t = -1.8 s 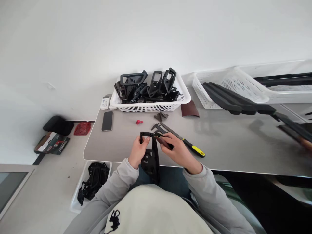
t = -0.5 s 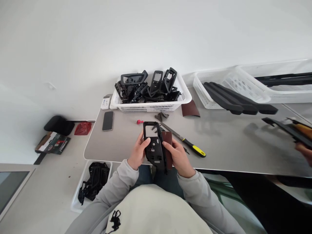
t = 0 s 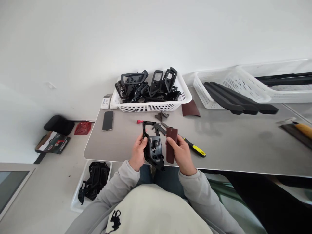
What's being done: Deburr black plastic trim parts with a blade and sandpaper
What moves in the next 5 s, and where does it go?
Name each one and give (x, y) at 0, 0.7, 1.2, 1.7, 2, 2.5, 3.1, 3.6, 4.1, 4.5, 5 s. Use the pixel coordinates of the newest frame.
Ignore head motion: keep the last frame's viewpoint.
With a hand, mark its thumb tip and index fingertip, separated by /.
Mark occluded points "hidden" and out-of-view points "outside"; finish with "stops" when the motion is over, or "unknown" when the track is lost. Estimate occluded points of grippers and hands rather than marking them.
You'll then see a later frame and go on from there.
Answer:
black plastic trim part: (154, 146) (149, 141) (147, 140) (148, 140) (150, 142) (156, 138) (149, 132) stops
folded maroon sandpaper: (171, 144) (164, 157) (164, 160) (169, 156) (169, 157) (174, 151) (166, 155) (163, 149) (172, 154) (171, 154) (167, 155)
left hand: (148, 137)/(148, 131) (148, 137)/(145, 131) (145, 136)/(142, 130) (145, 135)/(141, 130) (142, 132)/(143, 131) (153, 137)/(152, 129) (145, 136)/(142, 128) (145, 137)/(141, 128) (154, 139)/(144, 129) (155, 140)/(145, 131) (148, 135)/(144, 134)
right hand: (167, 137)/(166, 136) (159, 148)/(156, 148) (158, 150)/(155, 152) (163, 146)/(160, 145) (162, 147)/(160, 145) (169, 141)/(168, 144) (161, 149)/(158, 144) (158, 149)/(154, 143) (166, 145)/(164, 142) (165, 144)/(163, 143) (162, 146)/(159, 146)

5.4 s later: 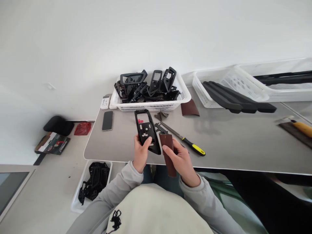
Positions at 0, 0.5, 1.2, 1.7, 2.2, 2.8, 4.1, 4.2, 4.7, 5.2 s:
black plastic trim part: (147, 132) (146, 132) (147, 132) (151, 132) (153, 134) (142, 127) (147, 129) (148, 130) (149, 130) (140, 128)
folded maroon sandpaper: (168, 154) (167, 151) (167, 153) (171, 151) (176, 151) (168, 155) (175, 150) (175, 151) (173, 152) (175, 154)
left hand: (150, 137)/(144, 133) (144, 135)/(143, 134) (155, 140)/(144, 134) (145, 134)/(146, 133) (152, 139)/(154, 136) (147, 136)/(151, 136) (147, 134)/(149, 135) (147, 134)/(149, 136) (152, 137)/(148, 136) (145, 134)/(148, 133)
right hand: (163, 145)/(159, 143) (161, 147)/(156, 141) (162, 144)/(158, 141) (164, 142)/(162, 138) (168, 142)/(165, 139) (163, 147)/(161, 143) (172, 138)/(169, 140) (172, 139)/(170, 142) (170, 140)/(170, 145) (168, 144)/(168, 146)

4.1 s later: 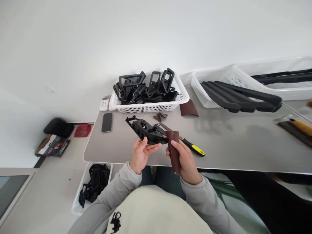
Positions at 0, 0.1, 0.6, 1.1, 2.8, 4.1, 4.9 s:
black plastic trim part: (146, 130) (147, 131) (149, 131) (140, 129) (146, 130) (145, 132) (152, 135)
folded maroon sandpaper: (174, 151) (174, 151) (172, 152) (175, 154) hidden (171, 154) (165, 152)
left hand: (146, 135)/(148, 136) (146, 135)/(148, 137) (151, 138)/(148, 136) (144, 135)/(147, 134) (151, 138)/(149, 136) (150, 138)/(148, 137) (155, 139)/(154, 139)
right hand: (171, 139)/(168, 141) (171, 139)/(170, 143) (169, 141)/(169, 146) (167, 145)/(167, 147) unknown

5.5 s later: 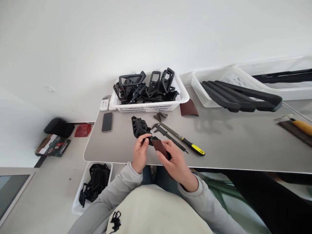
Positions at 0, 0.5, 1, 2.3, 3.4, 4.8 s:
black plastic trim part: (142, 129) (143, 129) (153, 131) (158, 130) stops
folded maroon sandpaper: (161, 150) (162, 155) (165, 155) (161, 158) (166, 157) (176, 155)
left hand: (147, 138)/(149, 136) (146, 138)/(148, 137) (150, 141)/(144, 141) (147, 135)/(143, 143) (150, 146)/(140, 143) (151, 144)/(140, 143)
right hand: (158, 150)/(154, 147) (158, 154)/(157, 157) (159, 146)/(158, 148) (155, 152)/(152, 152) (160, 151)/(160, 154) (170, 145)/(165, 142)

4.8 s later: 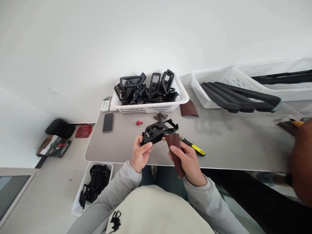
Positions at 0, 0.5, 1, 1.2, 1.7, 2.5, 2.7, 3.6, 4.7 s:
black plastic trim part: (159, 132) (159, 135) (152, 135) (146, 138) (135, 139) (134, 142) (133, 141) (144, 144) (140, 147)
folded maroon sandpaper: (176, 155) (185, 150) (186, 149) (172, 155) (167, 153) (161, 151) (161, 152) (169, 149) (176, 135)
left hand: (151, 144)/(140, 143) (143, 143)/(138, 141) (135, 139)/(133, 132) (146, 138)/(145, 137) (149, 142)/(150, 139) (148, 144)/(153, 140) (148, 144)/(153, 141) (152, 152)/(151, 149) (138, 136)/(137, 135)
right hand: (170, 144)/(165, 141) (183, 143)/(178, 144) (185, 141)/(176, 143) (172, 149)/(166, 150) (162, 147)/(161, 150) (158, 151)/(154, 151) (157, 152)/(155, 155) (161, 144)/(161, 137) (169, 134)/(169, 126)

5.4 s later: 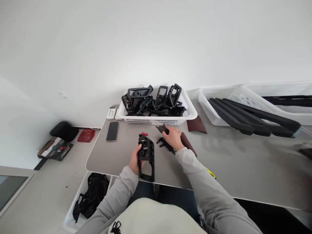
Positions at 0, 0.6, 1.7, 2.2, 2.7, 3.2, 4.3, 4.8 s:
black plastic trim part: (146, 157) (155, 151) (152, 162) (151, 162) (149, 155) (149, 155) (147, 158) (142, 150)
small crumpled gray sandpaper: (162, 129) (163, 140) (158, 146) (159, 144) (147, 169) (147, 174) (153, 169) (148, 171)
left hand: (143, 143)/(145, 144) (146, 147)/(150, 142) (151, 151)/(152, 146) (145, 146)/(152, 146) (141, 144)/(156, 152) (142, 145)/(154, 150) (139, 142)/(152, 146) (132, 138)/(142, 138)
right hand: (162, 133)/(161, 131) (158, 144)/(163, 145) (156, 152)/(151, 149) (159, 146)/(156, 144) (148, 174)/(148, 180) (147, 171)/(146, 177) (156, 165)/(150, 167) (152, 173)/(145, 175)

